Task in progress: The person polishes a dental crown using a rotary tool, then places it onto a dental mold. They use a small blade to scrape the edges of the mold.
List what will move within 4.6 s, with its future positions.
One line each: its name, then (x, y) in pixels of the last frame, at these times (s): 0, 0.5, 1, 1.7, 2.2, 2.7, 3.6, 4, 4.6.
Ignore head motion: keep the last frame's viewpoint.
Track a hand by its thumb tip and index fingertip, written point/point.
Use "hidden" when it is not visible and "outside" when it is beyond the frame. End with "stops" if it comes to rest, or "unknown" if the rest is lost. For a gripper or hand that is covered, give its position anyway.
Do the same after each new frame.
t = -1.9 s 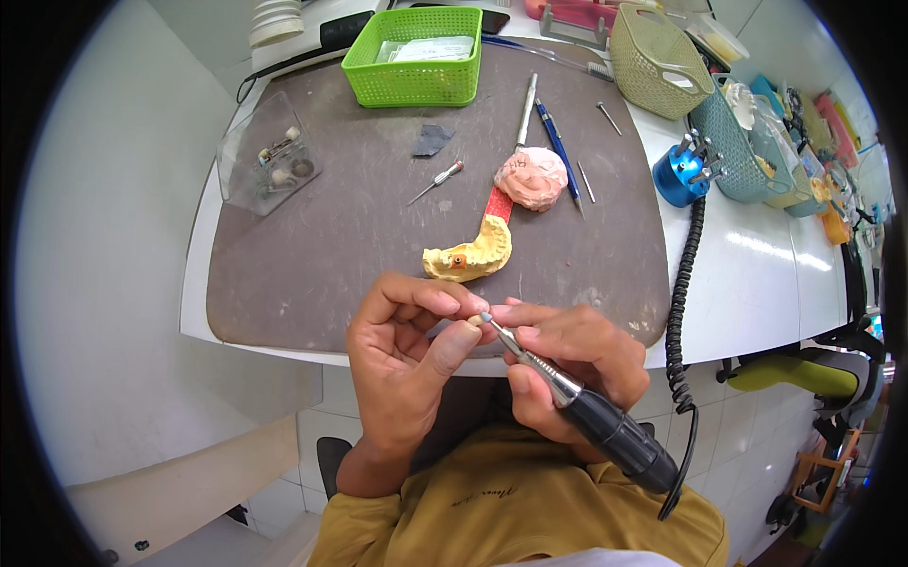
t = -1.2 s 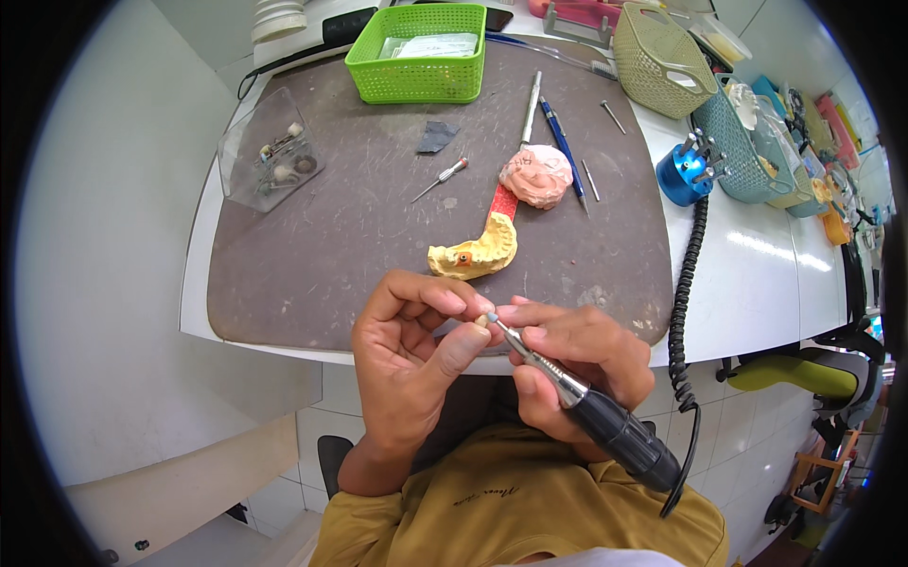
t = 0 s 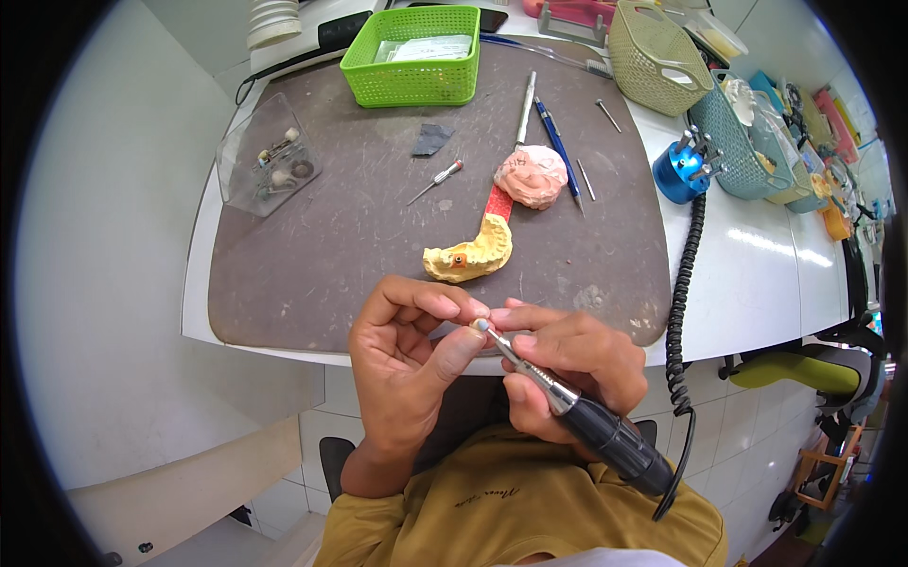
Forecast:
left hand: (477, 334)/(440, 308) (475, 333)/(439, 310) (472, 330)/(454, 303) (460, 324)/(447, 309) (473, 335)/(450, 327) (474, 334)/(454, 326) (468, 331)/(454, 320) stops

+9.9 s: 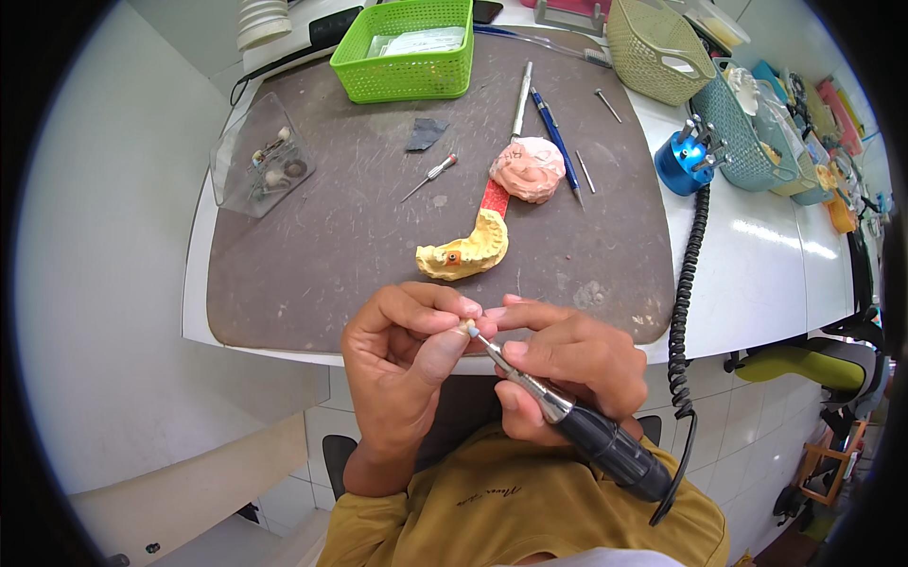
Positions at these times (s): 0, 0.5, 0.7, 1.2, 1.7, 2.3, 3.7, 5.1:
black and silver rotary handpiece: (580, 424) (581, 419) (576, 424) (582, 419) (581, 415) (583, 415) (581, 416) (690, 230)
left hand: (455, 331)/(436, 320) (454, 333)/(435, 320) (455, 333)/(436, 320) (458, 335)/(438, 333) (455, 333)/(441, 334) (449, 327)/(445, 318) (458, 335)/(443, 325) (449, 332)/(457, 313)
right hand: (485, 378)/(509, 342) (484, 372)/(509, 338) (484, 376)/(507, 344) (487, 373)/(511, 337) (485, 369)/(512, 334) (488, 374)/(517, 333) (486, 372)/(511, 335) (645, 272)/(639, 246)

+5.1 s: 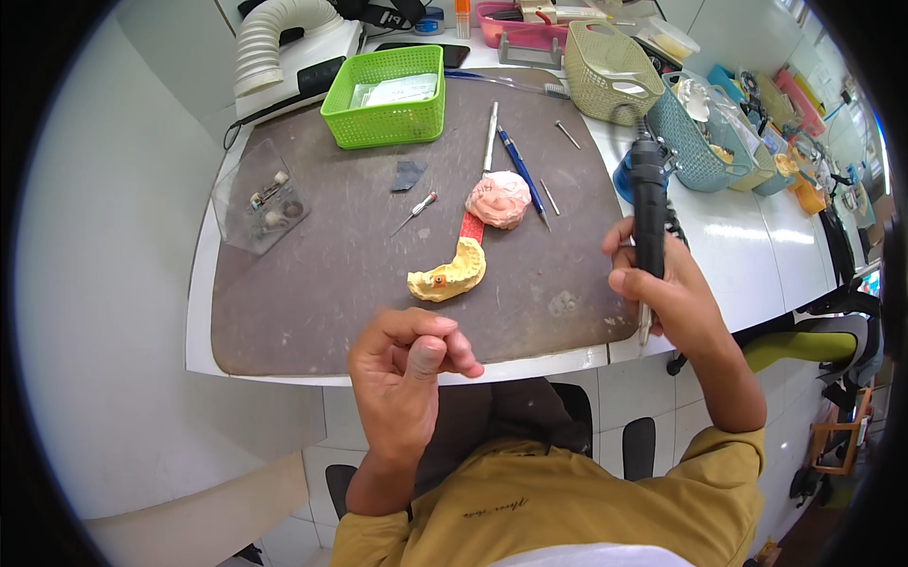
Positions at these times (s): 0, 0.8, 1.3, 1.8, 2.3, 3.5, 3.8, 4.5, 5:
black and silver rotary handpiece: (648, 234) (556, 134) (559, 141) (563, 154) stops
small dental crown: hidden hidden hidden (469, 105) (420, 62) (407, 118) (407, 121) (409, 125) (409, 129)
yellow dental mold: (454, 276) (454, 276) (454, 276) (448, 258) (370, 107) (390, 130) stops
left hand: (442, 340)/(447, 325) (422, 115)/(426, 106) (436, 156)/(431, 113) (424, 294)/(426, 247) (347, 94)/(364, 79) (401, 161)/(376, 83) (403, 162)/(376, 82) (405, 166)/(374, 87) (411, 164)/(377, 88)
right hand: (612, 276)/(606, 255) (543, 140)/(555, 123) (475, 151)/(464, 136) (474, 111)/(458, 101) (427, 63)/(416, 59) (415, 120)/(416, 115) (414, 104)/(412, 113) (413, 117)/(416, 130) (412, 125)/(415, 137)

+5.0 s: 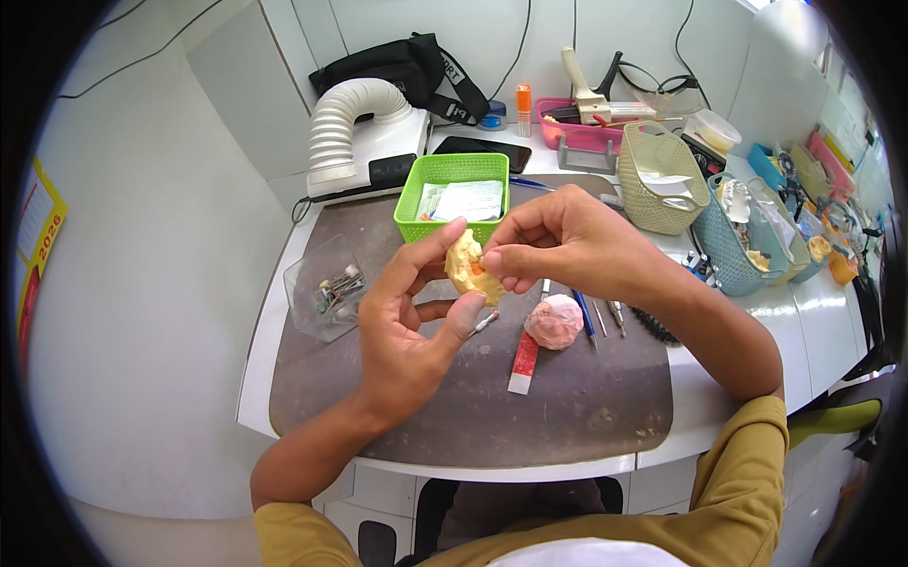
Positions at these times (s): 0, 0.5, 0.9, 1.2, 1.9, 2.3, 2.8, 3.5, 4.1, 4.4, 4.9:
small dental crown: (481, 262) (485, 266) (487, 264) (486, 264) (485, 267) (486, 270) (485, 274) (489, 278) (450, 270) (457, 272) (458, 274)
yellow dental mold: (470, 271) (470, 273) (471, 275) (470, 276) (470, 276) (471, 279) (471, 283) (476, 285) (445, 285) (451, 287) (452, 289)
left hand: (481, 298)/(453, 219) (483, 303)/(453, 229) (483, 305)/(454, 231) (483, 306)/(452, 230) (483, 310)/(452, 232) (485, 312)/(452, 233) (487, 318)/(451, 235) (488, 322)/(452, 238) (472, 322)/(407, 234) (477, 329)/(409, 238) (477, 330)/(410, 241)
right hand: (485, 263)/(485, 267) (489, 265)/(486, 269) (494, 264)/(491, 269) (494, 264)/(491, 269) (492, 266)/(490, 271) (494, 269)/(491, 273) (496, 273)/(494, 278) (499, 276)/(495, 279) (491, 307)/(481, 252) (488, 318)/(474, 263) (488, 323)/(473, 264)

